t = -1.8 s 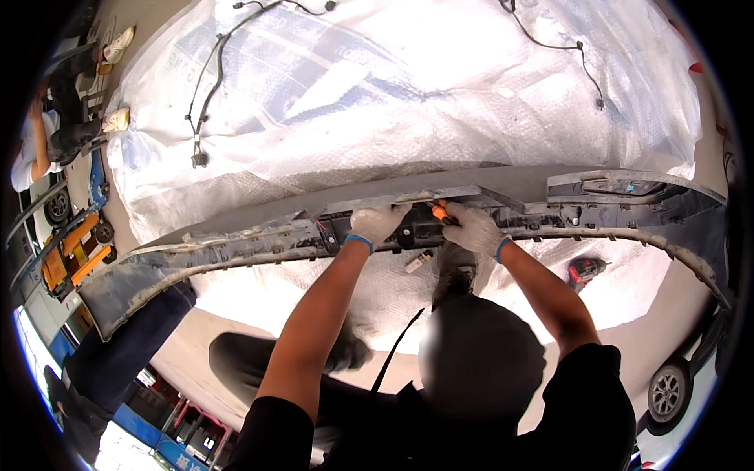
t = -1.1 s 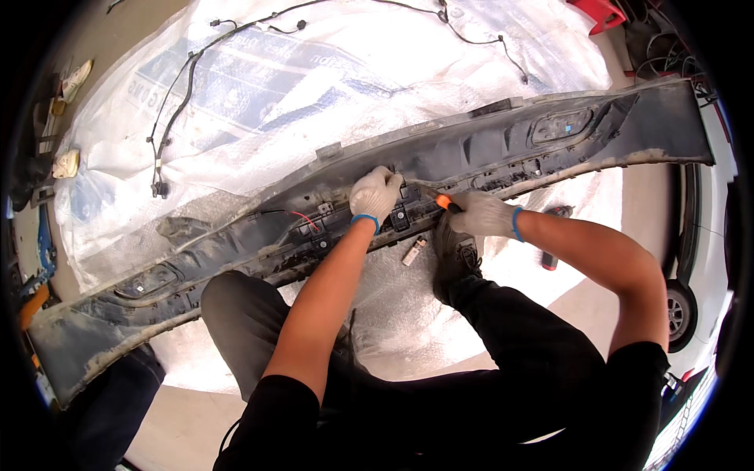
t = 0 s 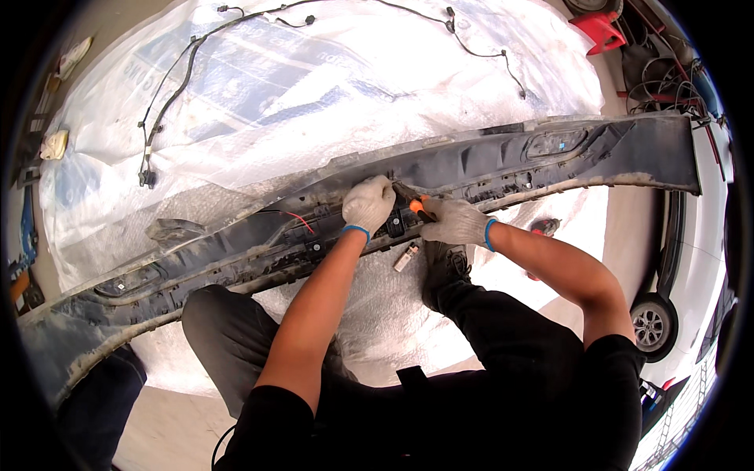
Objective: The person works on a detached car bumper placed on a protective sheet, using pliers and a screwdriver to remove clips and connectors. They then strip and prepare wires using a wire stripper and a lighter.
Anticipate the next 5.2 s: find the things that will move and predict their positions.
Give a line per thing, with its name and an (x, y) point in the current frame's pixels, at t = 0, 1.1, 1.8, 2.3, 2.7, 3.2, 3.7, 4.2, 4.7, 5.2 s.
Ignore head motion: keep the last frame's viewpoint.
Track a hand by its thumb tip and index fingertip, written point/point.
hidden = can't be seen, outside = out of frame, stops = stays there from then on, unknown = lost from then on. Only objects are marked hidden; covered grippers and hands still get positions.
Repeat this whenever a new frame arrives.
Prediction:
orange-handled pliers: (417, 205) (416, 201) (416, 197) (418, 206) (409, 193) (404, 190) (389, 193) (401, 191) stops
right hand: (426, 233)/(434, 217) (427, 222)/(431, 210) (427, 218)/(428, 210) (423, 229)/(432, 219) (414, 205)/(422, 212) (407, 195)/(417, 204) (400, 207)/(413, 203) (416, 206)/(428, 206) (418, 199)/(425, 197) (409, 198)/(420, 200)

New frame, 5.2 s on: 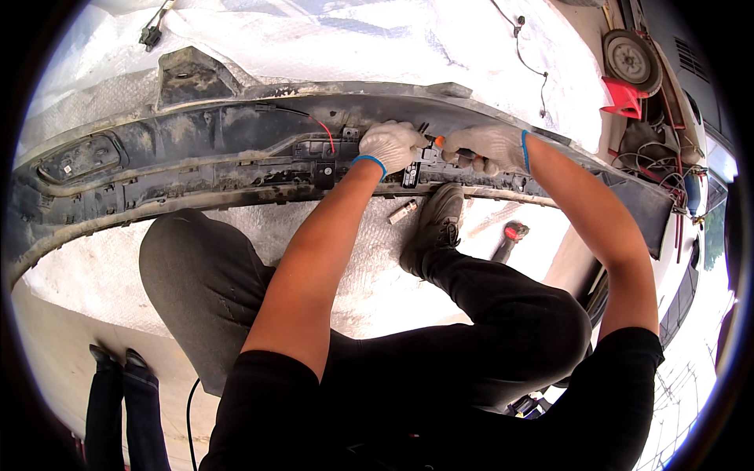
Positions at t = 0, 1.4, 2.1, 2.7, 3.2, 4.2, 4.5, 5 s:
orange-handled pliers: (441, 141) (454, 164) (449, 156) (448, 156) (444, 147) (447, 159) stops
right hand: (449, 154)/(456, 161) (468, 189)/(468, 180) (457, 156)/(443, 173) (450, 170)/(445, 174) (480, 193)/(467, 165) (457, 163)/(438, 173) (455, 166)/(436, 174) (448, 170)/(437, 178)

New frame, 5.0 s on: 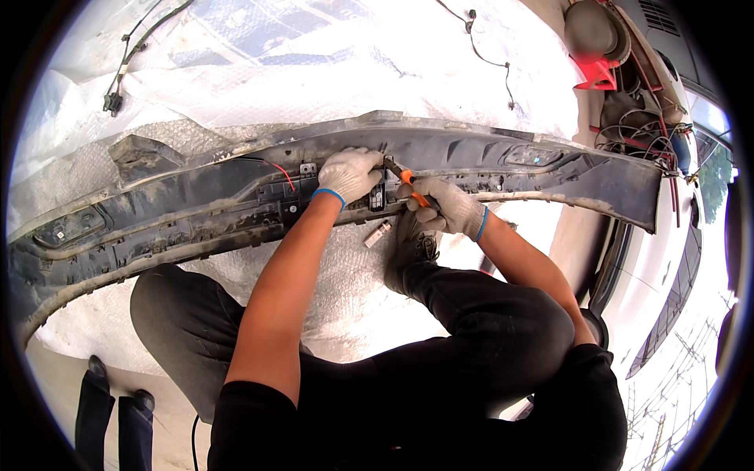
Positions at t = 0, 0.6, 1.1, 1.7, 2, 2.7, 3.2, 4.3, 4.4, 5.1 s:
long black car bumper: (333, 185) (332, 188) (333, 187) (332, 188) (332, 187) (332, 187) (333, 186) (352, 182) stops
orange-handled pliers: (408, 178) (409, 184) (410, 181) (411, 180) (411, 179) (410, 172) (409, 192) (409, 221) (411, 219) (410, 197)
left hand: (377, 174)/(376, 158) (374, 175)/(375, 158) (374, 179)/(375, 158) (373, 178)/(374, 157) (374, 177)/(374, 156) (375, 177)/(375, 156) (369, 154)/(371, 147) (323, 127)/(301, 106) (325, 130)/(302, 107) (299, 130)/(289, 120)
right hand: (411, 188)/(403, 197) (425, 207)/(423, 200) (416, 185)/(399, 196) (415, 188)/(403, 195) (413, 186)/(399, 194) (428, 201)/(426, 188) (409, 219)/(407, 217) (400, 240)/(403, 231) (402, 240)/(404, 230) (399, 225)/(404, 211)

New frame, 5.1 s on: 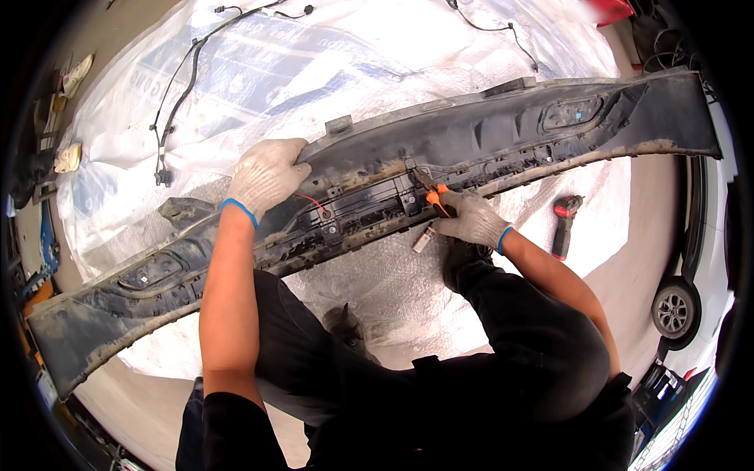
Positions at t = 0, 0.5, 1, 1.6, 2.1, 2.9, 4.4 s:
orange-handled pliers: (436, 195) (443, 191) (435, 183) (427, 188) (523, 226) (508, 239) (508, 239)
right hand: (438, 225)/(445, 210) (445, 221)/(450, 201) (453, 211)/(453, 189) (432, 209)/(430, 200) (511, 242)/(519, 235) (418, 167)/(417, 158) (387, 197)/(377, 180)

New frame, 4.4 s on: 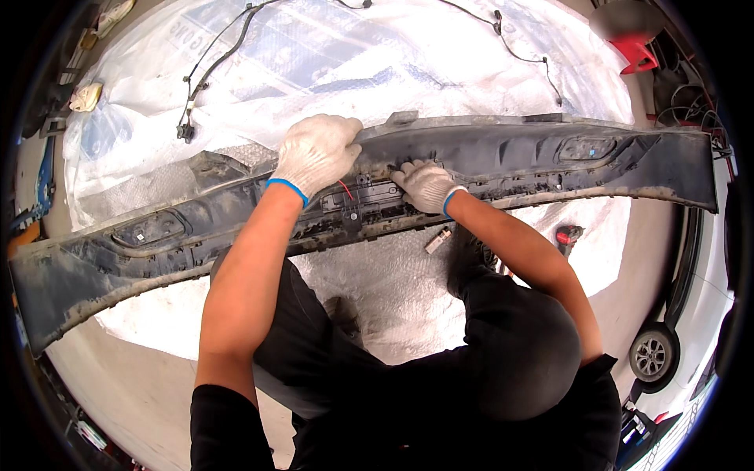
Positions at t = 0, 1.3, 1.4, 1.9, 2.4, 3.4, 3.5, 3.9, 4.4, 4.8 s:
small white lighter: (437, 241) hidden hidden (417, 204) (365, 72) (266, 135) (265, 129) (263, 112) (345, 141) (345, 137)
left hand: (353, 148)/(344, 139) (426, 248)/(423, 237) (424, 252)/(423, 241) (410, 214)/(401, 206) (365, 80)/(357, 69) (270, 140)/(268, 132) (267, 137)/(265, 130) (269, 115)/(265, 109) (337, 142)/(335, 128) (335, 135)/(334, 121)
right hand: (408, 194)/(400, 177) (492, 266)/(505, 263) (486, 268)/(503, 264) (461, 319)/(474, 316) (438, 314)/(439, 317) (496, 264)/(504, 268) (496, 263)/(503, 269) (576, 208)/(570, 211) (571, 193)/(569, 195) (565, 205)/(561, 203)

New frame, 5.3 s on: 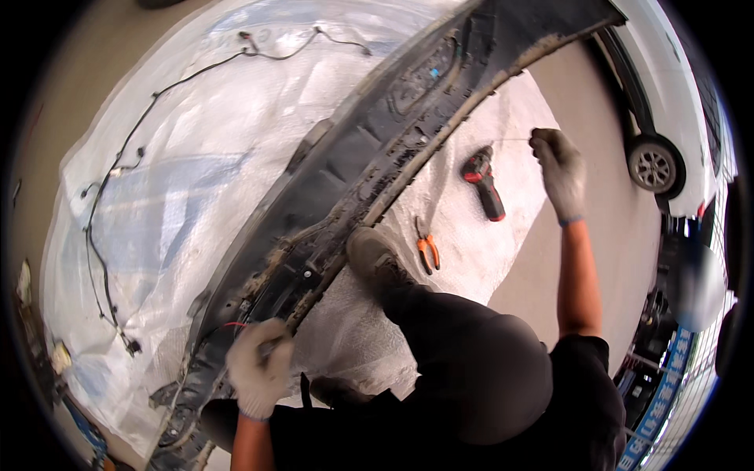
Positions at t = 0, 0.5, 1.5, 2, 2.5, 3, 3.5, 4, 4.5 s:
small white lighter: (256, 340) (340, 333) (296, 299) (290, 284) (279, 305) (288, 322) (279, 321) (243, 332) (241, 331)
short thin metal wire: (515, 140) (336, 313) (266, 300) (251, 296) (250, 320) (252, 318) (251, 301) (262, 276) hidden
left hand: (277, 343)/(273, 332) (348, 345)/(345, 334) (293, 311)/(297, 301) (285, 315)/(285, 303) (277, 312)/(284, 300) (276, 313)/(286, 308) (269, 312)/(279, 305) (225, 318)/(249, 323) (227, 321)/(249, 329)
right hand: (534, 142)/(531, 136) (340, 307)/(335, 304) (302, 320)/(301, 298) (294, 299)/(298, 293) (288, 321)/(292, 319) (284, 303)/(270, 285) (284, 308)/(278, 298) (286, 268)/(277, 263) (266, 283)/(260, 284)

